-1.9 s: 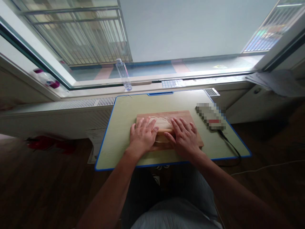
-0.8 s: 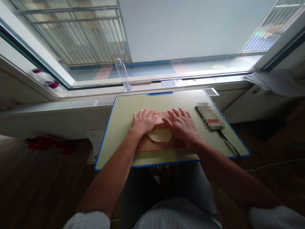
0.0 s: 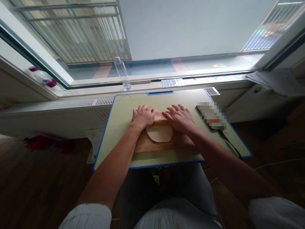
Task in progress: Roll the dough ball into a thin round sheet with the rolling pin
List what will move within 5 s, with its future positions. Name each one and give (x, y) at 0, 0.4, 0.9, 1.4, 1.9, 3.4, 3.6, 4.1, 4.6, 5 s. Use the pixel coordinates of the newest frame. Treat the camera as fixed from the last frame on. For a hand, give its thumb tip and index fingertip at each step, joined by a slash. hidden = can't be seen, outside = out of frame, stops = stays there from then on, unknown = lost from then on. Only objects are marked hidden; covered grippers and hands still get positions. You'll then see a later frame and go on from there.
left hand: (156, 110)/(154, 112) (156, 107)/(153, 112) (156, 103)/(153, 109) (154, 100)/(151, 105) (153, 99)/(150, 103) (153, 102)/(153, 102) (154, 102)/(153, 103) (154, 104)/(153, 105) (154, 105)/(153, 107) (154, 107)/(153, 108)
right hand: (163, 114)/(167, 109) (163, 109)/(167, 107) (164, 106)/(167, 105) (163, 104)/(167, 103) (165, 101)/(168, 101) (167, 105)/(171, 102) (167, 106)/(170, 103) (167, 108)/(170, 104) (167, 109)/(170, 104) (167, 111)/(170, 106)

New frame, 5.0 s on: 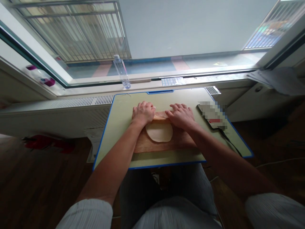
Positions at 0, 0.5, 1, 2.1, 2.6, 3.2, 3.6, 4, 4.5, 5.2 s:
wooden rolling pin: (162, 121) (162, 124) (163, 126) (164, 134) (164, 141) (164, 141) (163, 139) (163, 136) (163, 129) (162, 123)
left hand: (154, 107)/(153, 108) (154, 113)/(153, 108) (154, 117)/(152, 112) (154, 129)/(152, 119) (153, 144)/(151, 131) (154, 145)/(151, 132) (154, 140)/(151, 128) (154, 134)/(151, 123) (154, 124)/(153, 116) (155, 113)/(153, 108)
right hand: (167, 111)/(170, 106) (168, 117)/(172, 110) (167, 120)/(172, 112) (169, 135)/(176, 121) (167, 154)/(179, 133) (168, 155)/(179, 134) (168, 148)/(178, 129) (166, 141)/(176, 123) (165, 129)/(173, 116) (164, 115)/(170, 106)

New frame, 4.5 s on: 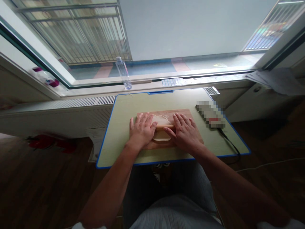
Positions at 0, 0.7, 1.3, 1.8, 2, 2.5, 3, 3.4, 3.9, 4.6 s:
wooden rolling pin: (163, 128) (162, 122) (161, 119) (161, 117) (161, 118) (161, 122) (162, 127) (163, 133) stops
left hand: (155, 122)/(154, 115) (155, 112)/(153, 108) (155, 108)/(153, 104) (153, 105)/(152, 103) (154, 106)/(152, 104) (155, 112)/(153, 107) (155, 121)/(153, 114) (155, 134)/(152, 123) (151, 115)/(148, 110) (152, 120)/(150, 115)
right hand: (166, 127)/(173, 115) (164, 114)/(170, 106) (163, 108)/(168, 102) (163, 104)/(166, 101) (164, 105)/(168, 102) (165, 113)/(170, 106) (168, 124)/(173, 114) (169, 136)/(175, 124) (169, 116)/(171, 110) (169, 120)/(173, 113)

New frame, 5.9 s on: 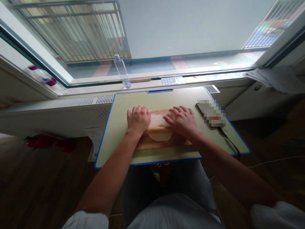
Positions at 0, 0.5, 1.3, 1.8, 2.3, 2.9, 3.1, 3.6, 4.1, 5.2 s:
wooden rolling pin: (161, 129) (162, 130) (161, 127) (161, 125) (161, 122) (161, 123) (162, 124) (163, 123) (162, 121) (161, 117)
left hand: (149, 110)/(148, 112) (154, 118)/(153, 112) (154, 113)/(154, 110) (152, 108)/(152, 108) (151, 104)/(151, 105) (151, 104)/(150, 107) (149, 104)/(149, 106) (154, 113)/(152, 108) (155, 110)/(154, 107) (152, 100)/(152, 103)
right hand: (165, 116)/(168, 111) (166, 116)/(168, 113) (164, 112)/(167, 110) (163, 108)/(167, 107) (163, 106)/(166, 104) (163, 107)/(167, 105) (164, 108)/(168, 109) (161, 112)/(165, 114) (163, 110)/(164, 110) (164, 104)/(165, 104)

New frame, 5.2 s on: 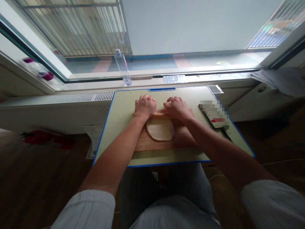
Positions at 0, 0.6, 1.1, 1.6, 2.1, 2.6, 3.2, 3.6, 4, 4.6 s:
wooden rolling pin: (163, 116) (162, 114) (162, 114) (162, 114) (163, 115) (163, 118) (163, 120) (164, 124) (164, 131) (165, 137)
left hand: (154, 99)/(153, 102) (153, 95)/(153, 98) (153, 94)/(153, 95) (154, 95)/(152, 97) (154, 98)/(153, 100) (155, 102)/(153, 103) (155, 107)/(154, 104) (155, 114)/(154, 106) (156, 125)/(154, 116) (155, 138)/(154, 125)
right hand: (166, 103)/(166, 103) (166, 100)/(167, 100) (165, 98)/(166, 98) (166, 99)/(167, 97) (167, 103)/(169, 99) (166, 107)/(169, 102) (166, 108)/(170, 102) (166, 116)/(171, 106) (166, 128)/(171, 117) (165, 145)/(170, 127)

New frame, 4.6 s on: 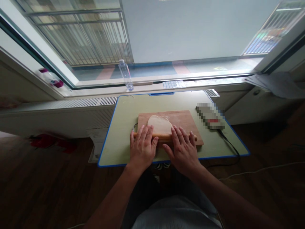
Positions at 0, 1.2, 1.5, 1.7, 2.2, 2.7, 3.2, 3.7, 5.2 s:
wooden rolling pin: (164, 137) (164, 123) (163, 122) (163, 120) (163, 118) (163, 117) (163, 119) (163, 123) (163, 138)
left hand: (155, 138)/(154, 126) (156, 113)/(154, 108) (157, 111)/(155, 107) (157, 109)/(155, 106) (155, 103)/(154, 103) (155, 100)/(154, 101) (156, 104)/(154, 105) (156, 110)/(155, 107) (153, 140)/(151, 129)
right hand: (165, 144)/(169, 128) (164, 114)/(167, 107) (163, 111)/(166, 106) (163, 109)/(166, 105) (163, 104)/(167, 103) (164, 102)/(167, 102) (166, 107)/(169, 104) (166, 113)/(169, 106) (163, 152)/(169, 133)

